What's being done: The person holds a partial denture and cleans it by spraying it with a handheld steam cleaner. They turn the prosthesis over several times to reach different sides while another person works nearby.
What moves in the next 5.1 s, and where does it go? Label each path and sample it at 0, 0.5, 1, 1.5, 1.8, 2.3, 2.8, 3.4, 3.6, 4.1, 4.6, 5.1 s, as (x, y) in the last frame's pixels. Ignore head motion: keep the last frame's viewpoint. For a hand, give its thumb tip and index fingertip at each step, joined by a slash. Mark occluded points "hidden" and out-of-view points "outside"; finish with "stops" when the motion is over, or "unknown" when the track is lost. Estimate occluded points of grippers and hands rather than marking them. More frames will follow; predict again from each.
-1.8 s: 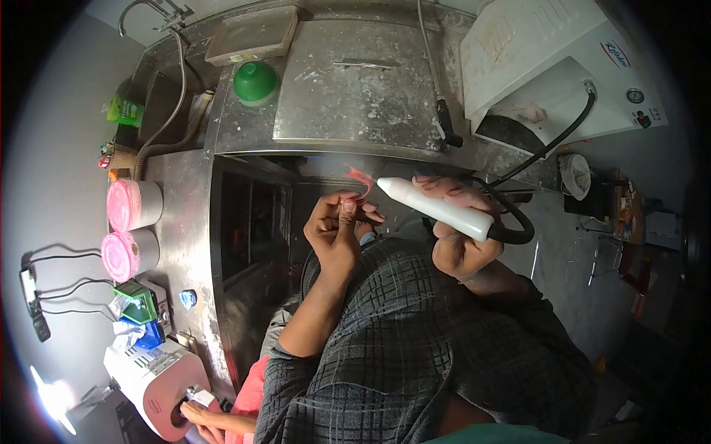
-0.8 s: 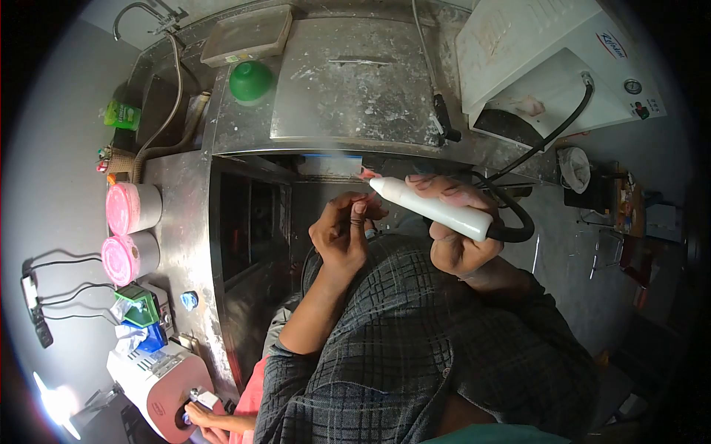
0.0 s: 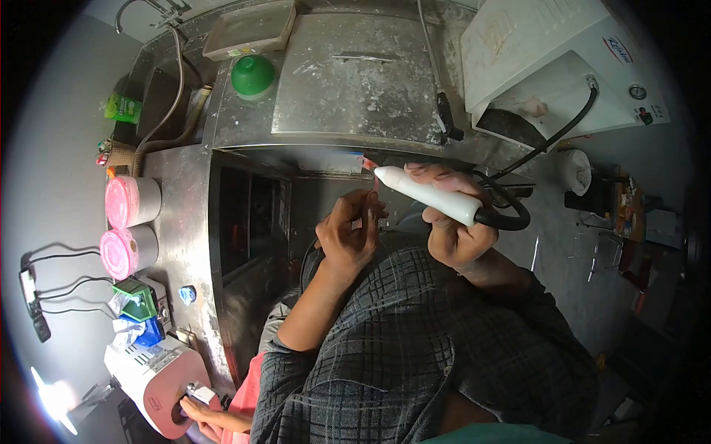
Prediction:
pink partial denture: (373, 181) (361, 172) (355, 183) (347, 182) (354, 183) (350, 181) (351, 179) (397, 183) (408, 173) (415, 175) (374, 168) (382, 168)
white steam cleaner handpiece: (428, 193) (431, 193) (435, 202) (434, 202) (428, 200) (431, 187) (437, 174) (447, 155) (466, 150) (475, 159) (484, 205) (471, 215)
left hand: (375, 196)/(370, 191) (337, 183)/(350, 181) (337, 187)/(349, 191) (341, 194)/(349, 160) (337, 190)/(345, 197) (338, 192)/(348, 169) (340, 187)/(357, 157) (385, 189)/(403, 185) (395, 170)/(417, 180) (407, 190)/(411, 170) (376, 194)/(388, 175) (371, 197)/(388, 178)
right hand: (428, 209)/(434, 178) (437, 209)/(431, 189) (446, 216)/(454, 184) (446, 216)/(452, 184) (436, 207)/(445, 180) (439, 205)/(448, 164) (452, 183)/(458, 151) (421, 167)/(428, 144) (435, 161)/(450, 136) (442, 165)/(462, 140) (498, 252)/(522, 202) (469, 264)/(503, 218)

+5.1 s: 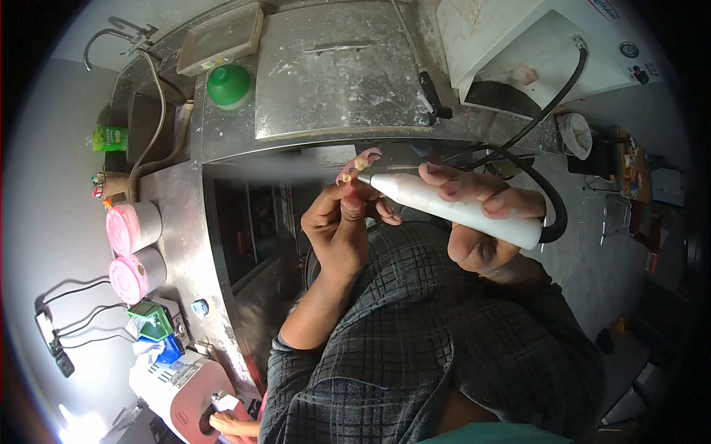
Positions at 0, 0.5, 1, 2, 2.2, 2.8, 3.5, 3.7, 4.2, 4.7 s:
pink partial denture: (357, 166) (344, 161) (346, 167) (351, 164) (351, 172) (362, 171) (351, 173) (348, 175) (352, 179) (395, 205)
white steam cleaner handpiece: (455, 209) (465, 193) (474, 167) (465, 156) (466, 145) (467, 187) (450, 202) (448, 202) (486, 156) (449, 185)
left hand: (349, 200)/(366, 176) (334, 191)/(359, 175) (362, 186)/(361, 180) (349, 180)/(371, 178) (338, 173)/(368, 167) (345, 175)/(373, 170) (343, 182)/(361, 167) (337, 185)/(358, 165) (329, 177)/(369, 168) (360, 203)/(410, 204)
right hand: (458, 262)/(492, 209) (464, 241)/(506, 191) (467, 192)/(508, 159) (456, 168)/(489, 143) (459, 150)/(484, 130) (470, 214)/(504, 180) (447, 231)/(481, 199) (445, 226)/(481, 191) (491, 156)/(514, 138) (427, 197)/(428, 166)

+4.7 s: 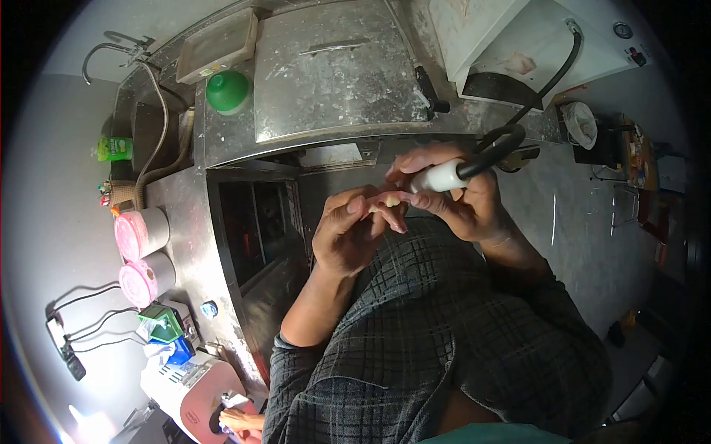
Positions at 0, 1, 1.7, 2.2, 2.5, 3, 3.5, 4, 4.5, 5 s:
pink partial denture: (384, 202) (410, 183) (385, 168) (360, 145) (360, 147) (359, 154) (352, 152) (363, 170) stops
white steam cleaner handpiece: (438, 179) (456, 158) (474, 146) (468, 196) (454, 208) (451, 214) (456, 214) (451, 232) (450, 241) (449, 239)
left hand: (349, 201)/(400, 200) (403, 196)/(409, 188) (389, 186)/(393, 182) (361, 163)/(368, 156) (356, 165)/(367, 158) (347, 172)/(365, 167) (350, 170)/(366, 165) (343, 179)/(367, 164) (351, 181)/(366, 162) (349, 181)/(365, 162)
right hand: (416, 192)/(416, 161) (431, 174)/(430, 151) (457, 158)/(470, 129) (471, 245)/(501, 196) (447, 251)/(481, 214) (442, 248)/(483, 222) (435, 243)/(485, 227) (432, 269)/(481, 249) (427, 278)/(473, 257) (432, 274)/(471, 250)

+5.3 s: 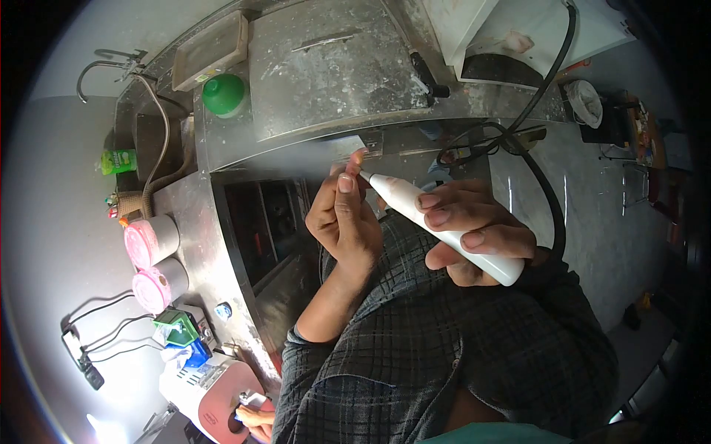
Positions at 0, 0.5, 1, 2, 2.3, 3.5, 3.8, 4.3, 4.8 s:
pink partial denture: (355, 163) (372, 205) (362, 227) (361, 197) (378, 174) (393, 149) (367, 140) (348, 121) (362, 109)
white steam cleaner handpiece: (447, 226) (498, 159) (487, 147) (437, 173) (457, 149) (460, 131) (481, 116) (494, 120) (487, 138)
left hand: (341, 175)/(357, 154) (323, 201)/(375, 223) (316, 224)/(366, 244) (386, 187)/(383, 168) (398, 203)/(396, 163) (405, 171)/(405, 165) (386, 161)/(380, 153) (366, 142)/(364, 131) (373, 138)/(371, 122)
right hand: (429, 263)/(470, 238) (499, 179)/(539, 160) (492, 154)/(525, 137) (397, 181)/(403, 157) (417, 162)/(426, 139) (433, 147)/(437, 123) (458, 125)/(471, 95) (474, 135)/(498, 102) (463, 167)/(497, 130)

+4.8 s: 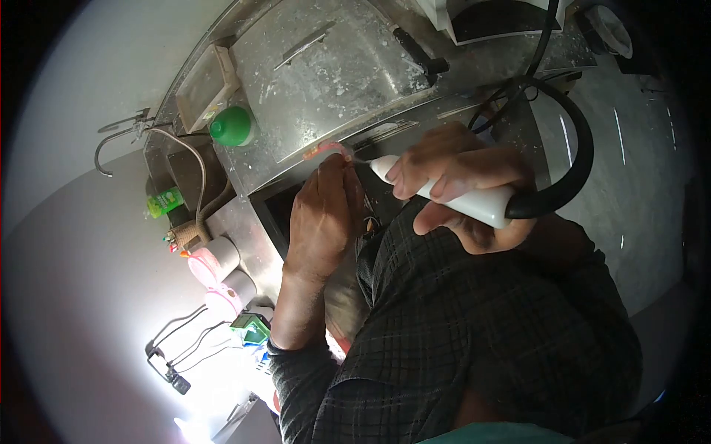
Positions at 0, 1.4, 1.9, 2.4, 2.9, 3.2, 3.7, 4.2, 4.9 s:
pink partial denture: (330, 148) (346, 156) (353, 156) (356, 156) (362, 172) (359, 177) (335, 195) (355, 220) (361, 249)
white steam cleaner handpiece: (442, 189) (453, 168) (466, 162) (471, 167) (483, 138) (482, 199) (406, 267) (406, 218) (417, 261)
left hand: (351, 173)/(343, 159) (340, 183)/(342, 162) (337, 194)/(351, 180) (351, 190)/(358, 184) (347, 198)/(351, 189) (331, 200)/(356, 207) (326, 220)/(347, 227) (328, 238)/(344, 235) (333, 249)/(364, 233)
right hand: (420, 223)/(444, 188) (435, 199)/(447, 152) (440, 194)/(476, 145) (442, 201)/(480, 154) (457, 157)/(484, 120) (474, 230)/(519, 176) (409, 295)/(423, 267) (387, 230)/(384, 191) (391, 275)/(384, 238)

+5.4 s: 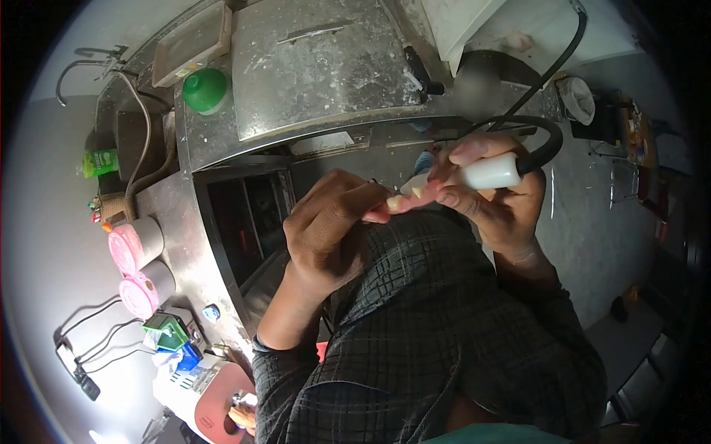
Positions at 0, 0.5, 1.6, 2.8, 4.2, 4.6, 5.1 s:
pink partial denture: (408, 199) (406, 191) (371, 157) (376, 129) (383, 145) (372, 145) (366, 148)
white steam cleaner handpiece: (475, 175) (479, 176) (497, 136) (499, 160) (478, 203) (475, 198) (472, 199)
left hand: (381, 196)/(382, 187) (406, 211)/(406, 175) (358, 175)/(383, 156) (361, 139)/(381, 148) (350, 170)/(377, 159) (343, 166)/(368, 157) (340, 165)/(366, 158)
right hand: (445, 192)/(460, 152) (447, 187)/(469, 156) (500, 148)/(537, 119) (531, 238)/(560, 146) (494, 276)/(528, 206) (495, 279)/(518, 195) (496, 282)/(519, 192)

